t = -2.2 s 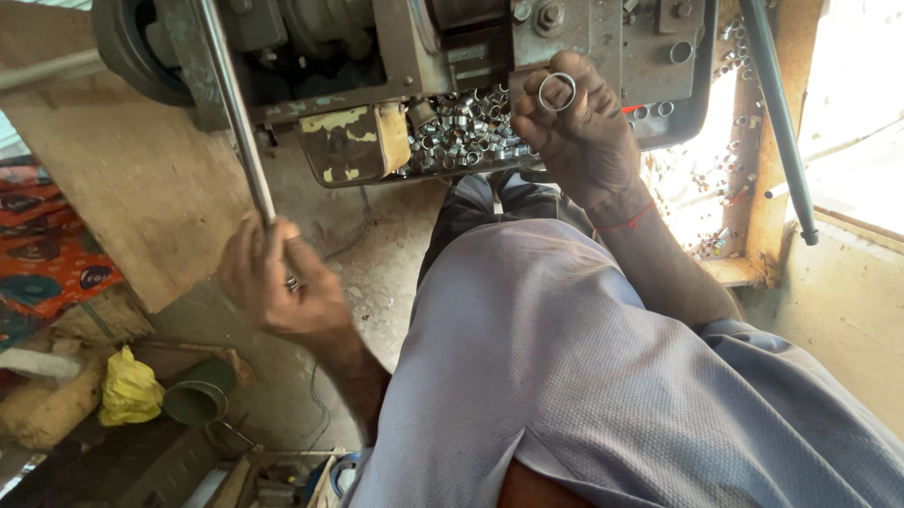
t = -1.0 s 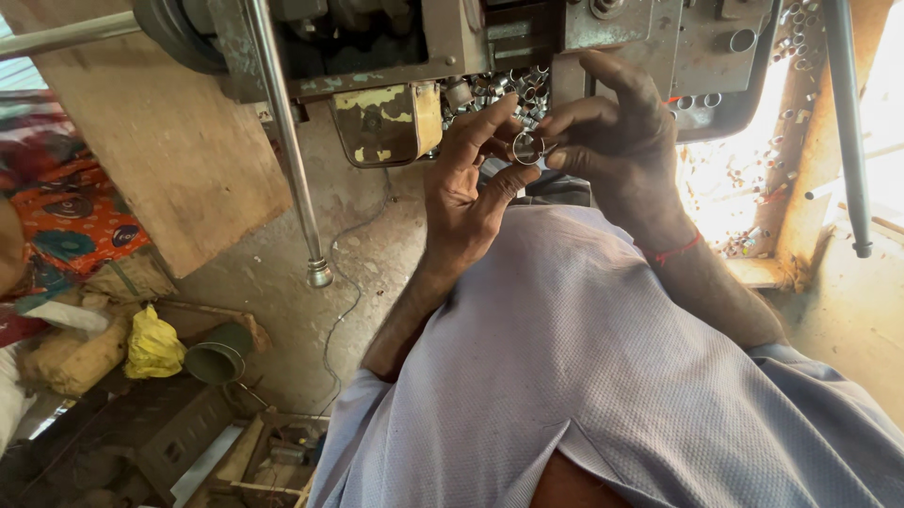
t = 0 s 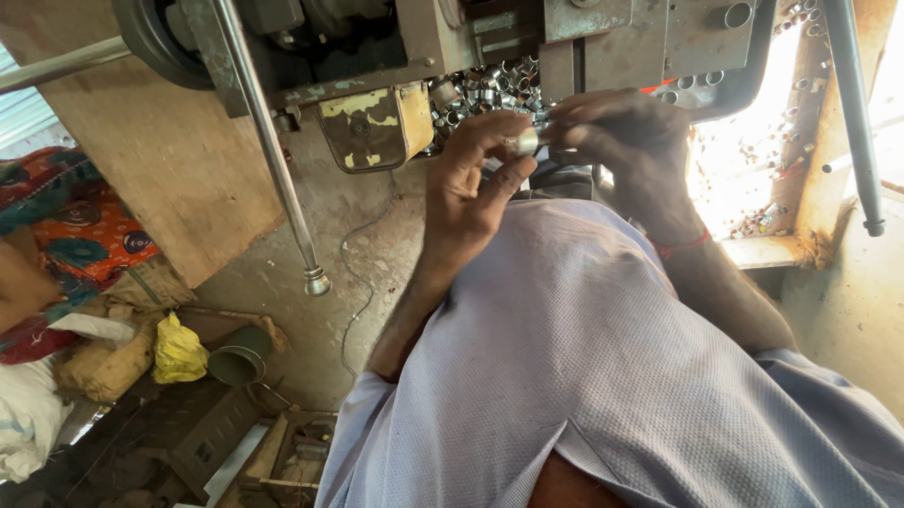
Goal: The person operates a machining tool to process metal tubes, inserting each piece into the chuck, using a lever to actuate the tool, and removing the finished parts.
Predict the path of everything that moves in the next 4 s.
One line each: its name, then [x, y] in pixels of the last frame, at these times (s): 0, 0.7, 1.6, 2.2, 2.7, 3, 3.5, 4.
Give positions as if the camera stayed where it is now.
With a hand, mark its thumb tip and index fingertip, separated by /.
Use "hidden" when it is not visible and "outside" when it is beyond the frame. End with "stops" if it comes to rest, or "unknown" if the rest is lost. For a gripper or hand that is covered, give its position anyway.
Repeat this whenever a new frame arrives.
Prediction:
short steel ring: [524, 141] [459, 165] [470, 173] [512, 131] [506, 148] [497, 149] [493, 150] [531, 168]
orange plastic handle: [655, 87] [655, 87] [683, 89] [632, 161] [518, 185] [504, 186] [486, 189] [502, 185]
left hand: [531, 166]/[524, 125] [437, 178]/[464, 138] [470, 192]/[463, 152] [506, 154]/[499, 109] [495, 166]/[492, 127] [487, 166]/[488, 133] [491, 167]/[491, 130] [544, 205]/[517, 139]
right hand: [583, 136]/[590, 124] [661, 80]/[665, 78] [675, 67]/[664, 84] [650, 168]/[670, 123] [579, 172]/[595, 133] [572, 165]/[584, 137] [571, 165]/[583, 135] [532, 181]/[536, 145]

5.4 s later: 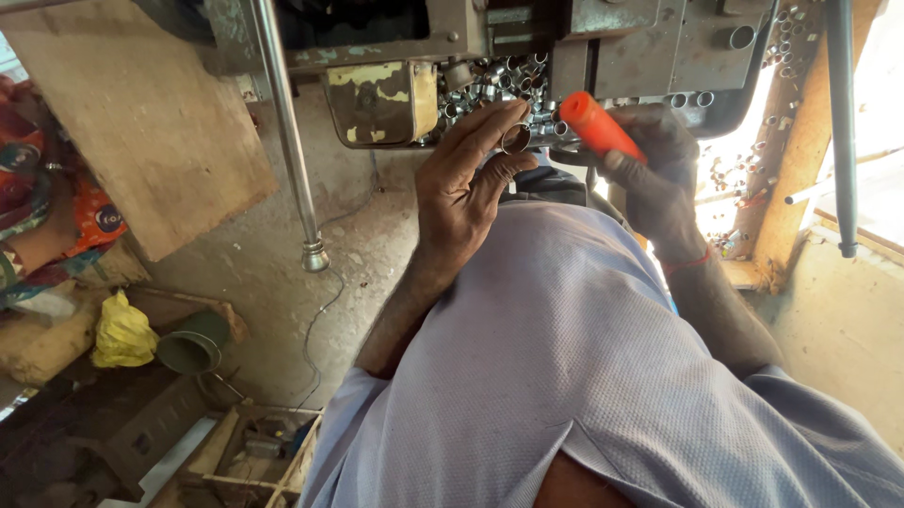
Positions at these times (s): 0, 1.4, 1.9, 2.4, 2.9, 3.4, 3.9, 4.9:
short steel ring: [516, 138] [527, 144] [530, 162] [522, 165] [534, 163] [543, 165] [549, 168] [532, 159]
orange plastic handle: [603, 133] [607, 159] [614, 110] [619, 164] [589, 99] [565, 120] [561, 121] [546, 116]
left hand: [529, 159]/[521, 110] [524, 167]/[517, 125] [531, 181]/[526, 149] [521, 189]/[510, 140] [532, 191]/[525, 147] [559, 198]/[549, 155] [562, 199]/[553, 154] [521, 178]/[520, 139]
right hand: [608, 155]/[616, 123] [603, 181]/[619, 140] [620, 132]/[642, 112] [618, 187]/[633, 149] [590, 144]/[597, 120] [552, 166]/[559, 144] [556, 162]/[563, 142] [559, 145]/[552, 147]

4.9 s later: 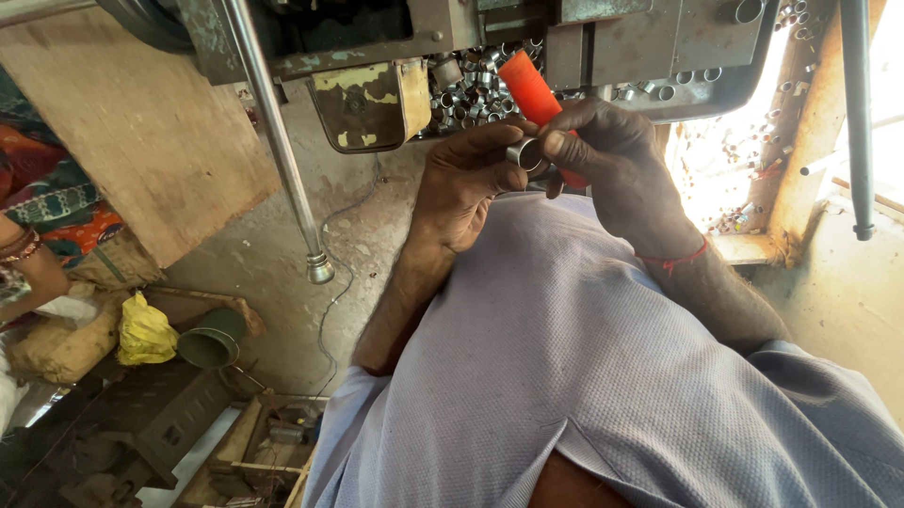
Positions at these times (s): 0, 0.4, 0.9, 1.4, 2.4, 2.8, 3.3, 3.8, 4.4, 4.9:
short steel ring: [528, 155] [516, 139] [497, 132] [503, 136] [508, 171] [524, 188] hidden hidden hidden hidden
orange plastic handle: [541, 110] [574, 80] [571, 143] [568, 138] [568, 169] [564, 189] [692, 128] [668, 137] [709, 84] [691, 87]
left hand: [518, 174]/[515, 134] [504, 160]/[504, 120] [498, 154]/[492, 109] [502, 156]/[497, 123] [529, 194]/[518, 146] [535, 212]/[532, 180] [499, 181]/[500, 163] [490, 144]/[484, 134] [365, 183]/[354, 175] [231, 274]/[250, 231]
right hand: [555, 141]/[549, 142] [580, 112]/[576, 99] [573, 174]/[583, 130] [569, 158]/[573, 128] [557, 195]/[558, 141] [555, 207]/[569, 174] [671, 137]/[664, 148] [654, 127]/[652, 134] [725, 42]/[769, 10] [722, 17]/outside

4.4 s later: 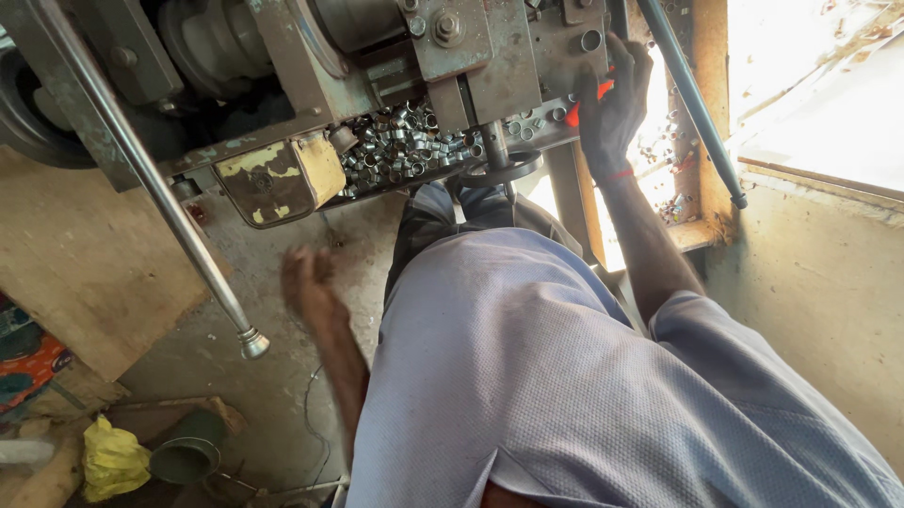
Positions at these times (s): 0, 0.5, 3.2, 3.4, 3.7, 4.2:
long chrome lever: [148, 175] [148, 175] [107, 177] [109, 177] [106, 178] [106, 186]
left hand: [307, 252]/[295, 247] [166, 369]/[183, 323] [260, 280]/[240, 274] stops
right hand: [587, 68]/[612, 37] [579, 49]/[588, 30] outside outside outside outside

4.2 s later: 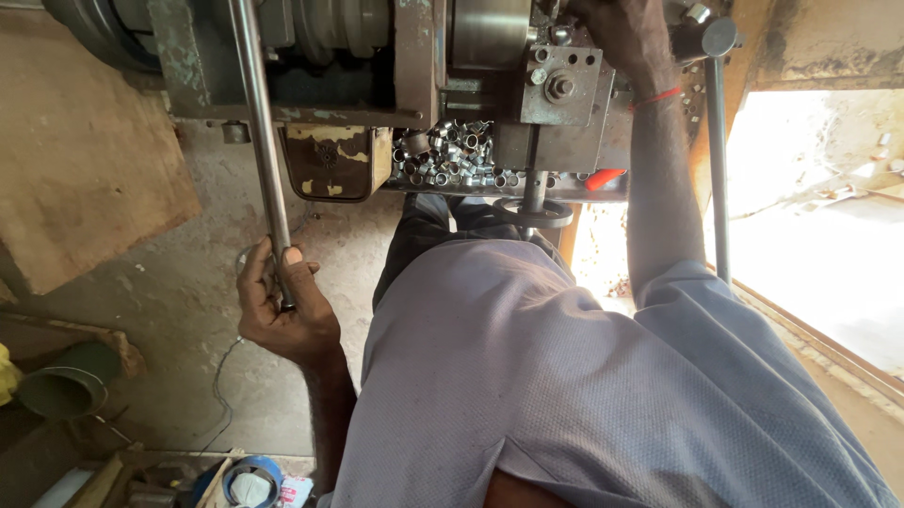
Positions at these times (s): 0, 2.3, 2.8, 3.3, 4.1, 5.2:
long chrome lever: [264, 148] [329, 173] [325, 176] [327, 178] [327, 178] [285, 185]
left hand: [289, 251]/[269, 240] [345, 237]/[310, 231] [337, 236]/[307, 233] [337, 233]/[302, 231] [335, 233]/[302, 228] [296, 244]/[275, 238]

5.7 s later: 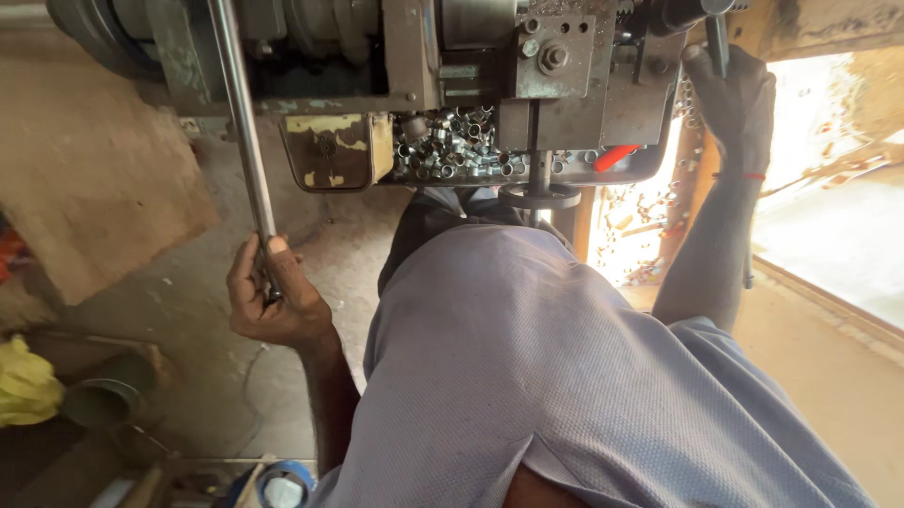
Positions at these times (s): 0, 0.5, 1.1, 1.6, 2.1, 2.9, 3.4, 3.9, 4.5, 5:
long chrome lever: [246, 141] [232, 116] [243, 120] [243, 105] [246, 72] [256, 73] [251, 83] [224, 99] [163, 114] [161, 89]
dark grey feed lever: [734, 148] [731, 149] [734, 145] [730, 161] [735, 162] [732, 169] [737, 155] [729, 156] stops
left hand: [273, 241]/[256, 233] [250, 253]/[227, 239] [231, 280]/[166, 258] [257, 244]/[250, 224] [302, 236]/[265, 198] [315, 247]/[260, 188] [296, 246]/[253, 199] [163, 277]/[180, 237] [54, 313]/[59, 264] [41, 309]/[36, 268]
right hand: [698, 53]/[697, 67] [709, 62]/[729, 39] [690, 62]/[705, 59] [679, 59]/[703, 93] [678, 51]/[710, 90] [685, 48]/[730, 34] [692, 53]/[717, 66] [687, 69]/[715, 75] [659, 85]/[715, 53] [566, 232]/[584, 208]

